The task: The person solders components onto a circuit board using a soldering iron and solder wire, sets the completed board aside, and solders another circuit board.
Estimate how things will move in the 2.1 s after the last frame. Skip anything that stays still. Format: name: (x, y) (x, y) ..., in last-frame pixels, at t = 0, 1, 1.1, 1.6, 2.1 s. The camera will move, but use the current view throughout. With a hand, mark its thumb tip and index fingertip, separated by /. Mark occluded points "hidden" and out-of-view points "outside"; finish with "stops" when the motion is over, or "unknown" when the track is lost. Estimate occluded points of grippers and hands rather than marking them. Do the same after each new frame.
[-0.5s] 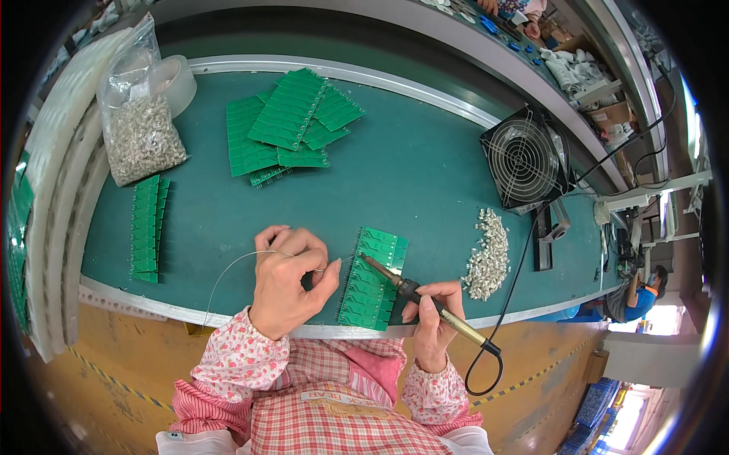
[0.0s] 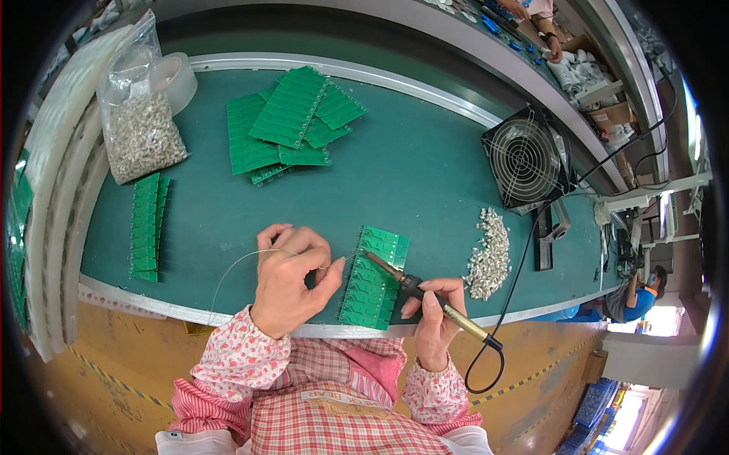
right hand: (427, 292)/(425, 286) (431, 294)/(428, 289) (444, 295)/(439, 291) (434, 300)/(428, 299) (428, 299)/(424, 296)

